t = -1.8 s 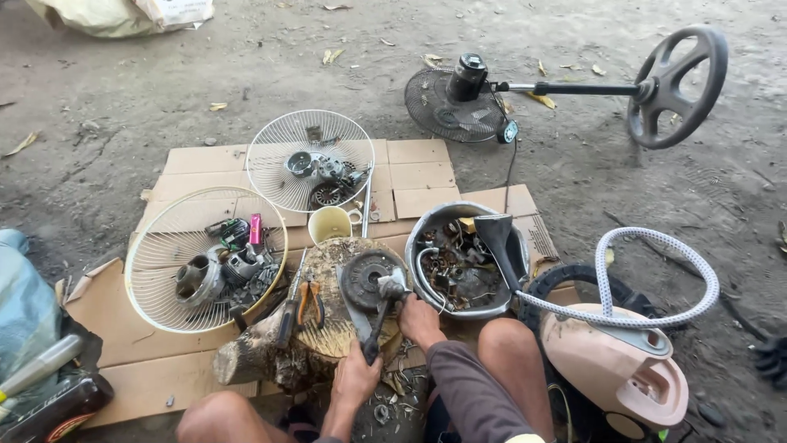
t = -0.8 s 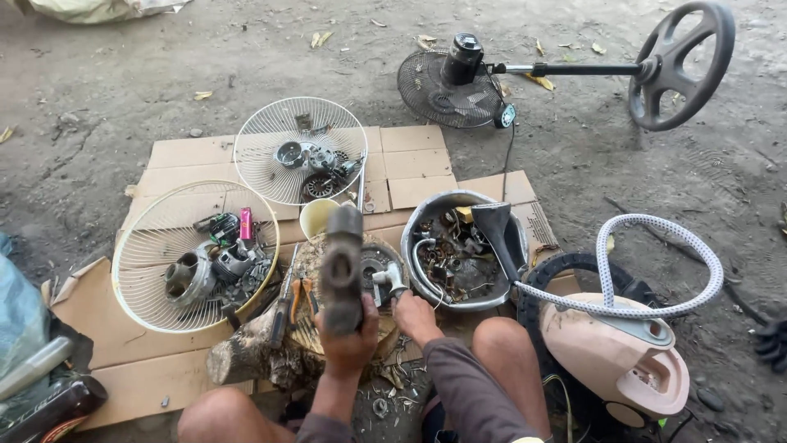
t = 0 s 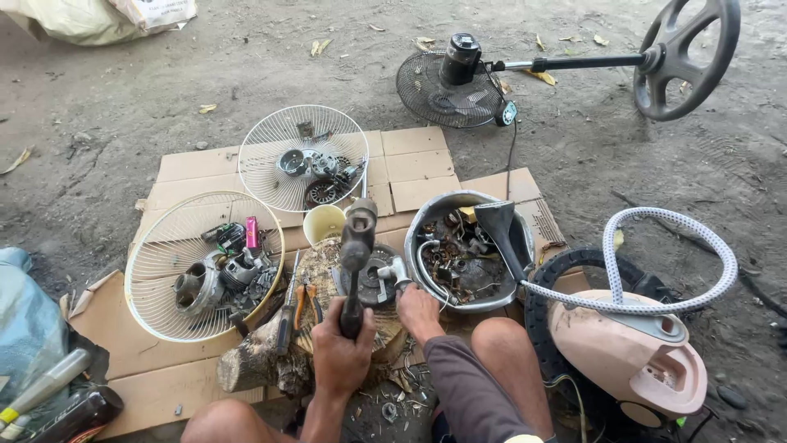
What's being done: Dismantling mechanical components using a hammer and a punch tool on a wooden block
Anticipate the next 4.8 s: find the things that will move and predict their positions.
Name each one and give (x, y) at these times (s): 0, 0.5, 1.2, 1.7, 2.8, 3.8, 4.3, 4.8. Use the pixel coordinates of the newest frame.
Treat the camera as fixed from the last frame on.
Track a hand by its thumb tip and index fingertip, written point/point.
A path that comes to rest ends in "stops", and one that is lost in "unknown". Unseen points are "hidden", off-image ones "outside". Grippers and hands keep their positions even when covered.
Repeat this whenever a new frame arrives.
ball-peen hammer with black handle: (354, 268) (365, 290) (365, 300) (360, 302) (343, 317) (327, 278) (369, 318) (366, 306)
silver metal valve fitting: (392, 274) (392, 275) (392, 271) (389, 265) (371, 280) (381, 285) (384, 282) (389, 278)
left hand: (371, 311)/(366, 319) (375, 323)/(371, 318) (371, 333)/(370, 341) (368, 335)/(363, 341) (351, 353)/(348, 362) (351, 318)/(349, 315) (367, 358)/(361, 356) (372, 337)/(370, 347)
right hand: (399, 290)/(411, 297) (402, 294)/(409, 300) (399, 287)/(408, 288) (396, 279)/(406, 279) (378, 291)/(391, 297) (396, 306)/(407, 315) (396, 307)/(403, 312) (392, 292)/(396, 301)

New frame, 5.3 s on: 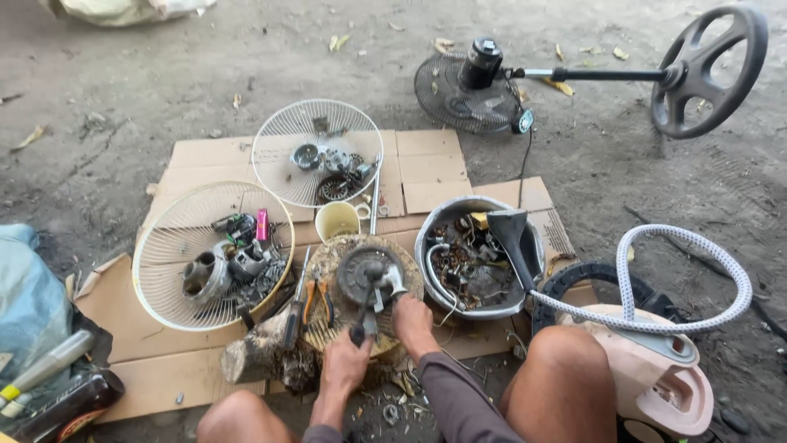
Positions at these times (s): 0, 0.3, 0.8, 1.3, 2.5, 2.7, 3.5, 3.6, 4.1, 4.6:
ball-peen hammer with black handle: (365, 305) (360, 311) (348, 314) (361, 320) (364, 338) (357, 339) (372, 338) (376, 341) (348, 337) (278, 389)
silver metal valve fitting: (392, 282) (387, 282) (387, 281) (394, 291) (403, 298) (400, 304) (399, 297) (400, 295) (386, 296) (387, 297)
left hand: (367, 337)/(363, 346) (364, 348)/(362, 355) (360, 329)/(359, 338) (372, 342)/(371, 356) (375, 353)/(376, 356) (371, 351)/(371, 352) (369, 382)/(364, 374) (370, 383)/(366, 380) (361, 372)/(358, 379) (371, 336)/(354, 343)
right hand: (405, 307)/(408, 309) (402, 302)/(404, 306) (401, 299)/(411, 298) (403, 306)/(409, 317) (406, 314)/(425, 297) (411, 323)/(417, 309) (413, 300)/(408, 319) (413, 299)/(403, 313) (402, 295)/(400, 304) (404, 298)/(396, 315)

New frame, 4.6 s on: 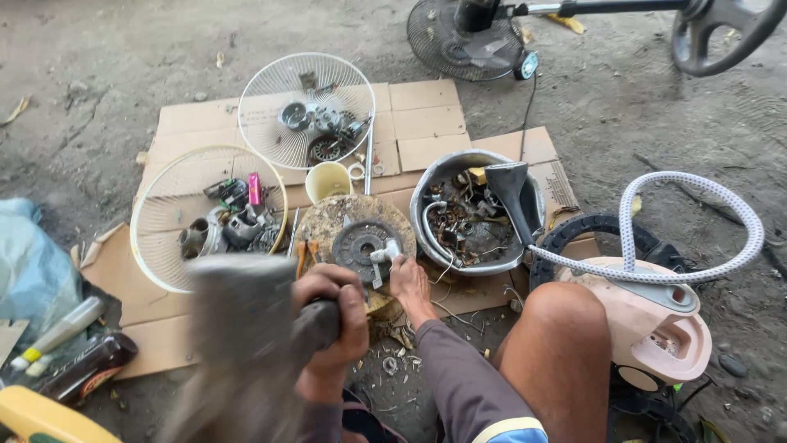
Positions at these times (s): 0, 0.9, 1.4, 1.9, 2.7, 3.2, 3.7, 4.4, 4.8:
ball-peen hammer with black handle: (264, 338) hidden (346, 283) (327, 295) (351, 270) (385, 275) (461, 263) (356, 284) (308, 258)
left hand: (358, 287)/(339, 293) (357, 281)/(355, 282) (368, 308)/(362, 312) (361, 320)/(360, 323) (373, 302)/(369, 296) (364, 312)/(361, 309) (376, 281)/(363, 262) (358, 313)/(344, 306) (356, 284)/(347, 282)
right hand: (404, 255)/(396, 272) (408, 248)/(410, 256) (411, 245)/(403, 261) (404, 247)/(403, 273) (400, 266)/(417, 253) (405, 265)/(413, 256) (402, 268)/(414, 259) (411, 257)/(394, 281) (401, 259)/(413, 248)

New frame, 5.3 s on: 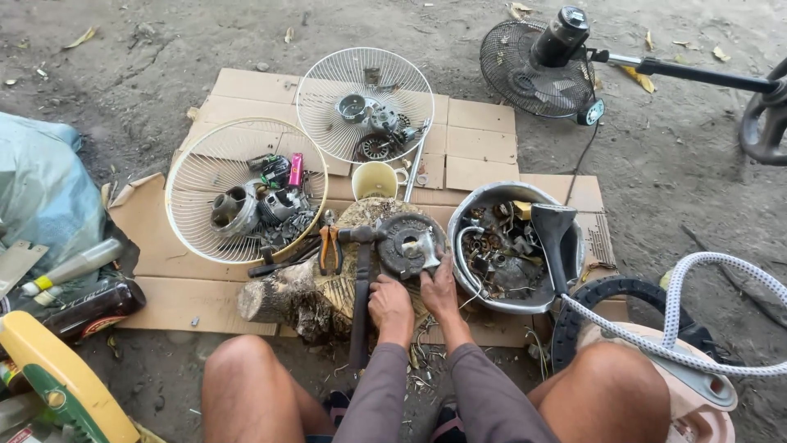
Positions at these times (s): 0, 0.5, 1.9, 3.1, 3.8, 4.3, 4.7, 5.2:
silver metal valve fitting: (424, 250) (415, 256) (389, 257) (428, 249) (424, 250) (429, 249) stops
round dark metal disc: (407, 245) (409, 244) (409, 242) (420, 262) stops
flat steel knife: (384, 273) (385, 275) (380, 289) (386, 263) (384, 258) (380, 266) (326, 260) (263, 259)
left hand: (386, 286)/(384, 285) (381, 283)/(371, 284) (367, 279)/(353, 256) (377, 305)/(372, 293) (374, 298)/(368, 287) (391, 303)/(381, 306) (330, 300)/(328, 296) (296, 275)/(284, 269)
right hand: (421, 274)/(433, 256) (420, 278)/(426, 259) (409, 273)/(404, 254) (425, 268)/(436, 255) (421, 270)/(432, 254) (434, 268)/(434, 254) (433, 266)/(435, 252) (430, 270)/(444, 257)

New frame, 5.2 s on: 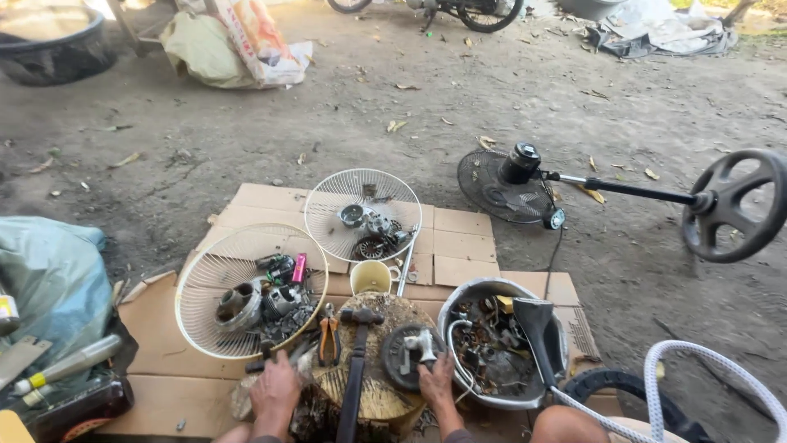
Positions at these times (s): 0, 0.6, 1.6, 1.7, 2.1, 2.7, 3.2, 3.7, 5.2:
ball-peen hammer with black handle: (357, 363) (358, 366) (356, 376) (371, 375) (402, 398) (416, 414) (399, 412) (392, 402) (441, 365)
silver metal valve fitting: (421, 346) (417, 365) (412, 367) (414, 365) (423, 364) (417, 367) (420, 370) (421, 368) (420, 360)
flat steel knife: (267, 351) (282, 364) stops
left hand: (293, 369)/(282, 364) (360, 411)/(341, 389) (368, 417)/(365, 411) (385, 412)/(381, 422) (389, 437)/(383, 435) (406, 408)/(401, 397) outside outside (421, 412)/(416, 402)
right hand: (420, 364)/(434, 351) (426, 391)/(439, 373) (422, 384)/(429, 395) (422, 383)/(427, 395) (424, 384)/(431, 394) (422, 385)/(427, 398) (418, 388)/(422, 400) (418, 388)/(423, 403) (422, 380)/(426, 392)

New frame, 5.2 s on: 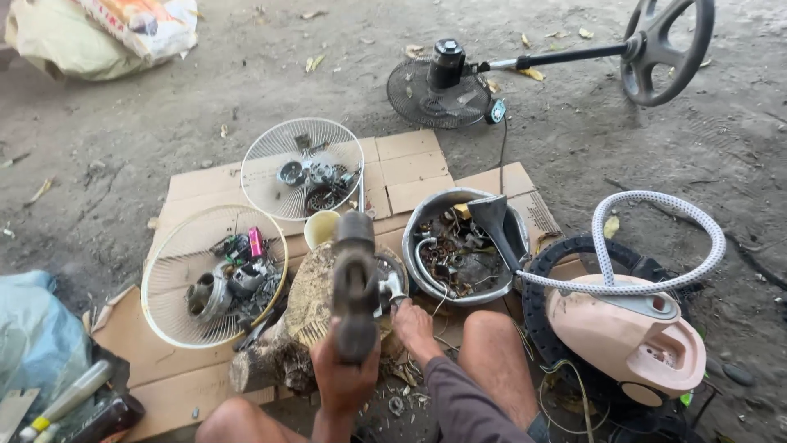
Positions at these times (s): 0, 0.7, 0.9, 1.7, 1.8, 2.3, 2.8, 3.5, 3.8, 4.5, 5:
ball-peen hammer with black handle: (354, 289) (375, 332) (348, 328) (372, 315) (371, 317) (366, 333) (362, 347) (362, 343) (360, 344) (368, 331) (379, 344)
silver metal valve fitting: (390, 288) (393, 298) (393, 285) (413, 284) (410, 287) (398, 301) (396, 300) (407, 291) (420, 289) (414, 294) (398, 303)
left hand: (378, 334)/(371, 328) (375, 377)/(368, 374) (361, 368)/(357, 372) (377, 354)/(378, 366) (375, 355)/(378, 370) (372, 375)/(374, 382) (373, 369)/(379, 379) (374, 372)/(379, 378) (373, 374)/(375, 377) (379, 374)/(375, 367) (376, 382)/(375, 374)
right hand: (395, 305)/(403, 313) (398, 315)/(401, 314) (400, 301)/(405, 309) (415, 301)/(421, 313) (411, 307)/(422, 316) (405, 306)/(415, 321) (394, 278)/(416, 298) (398, 303)/(399, 286) (410, 303)/(415, 287) (409, 311)/(423, 276) (412, 294)/(400, 305)

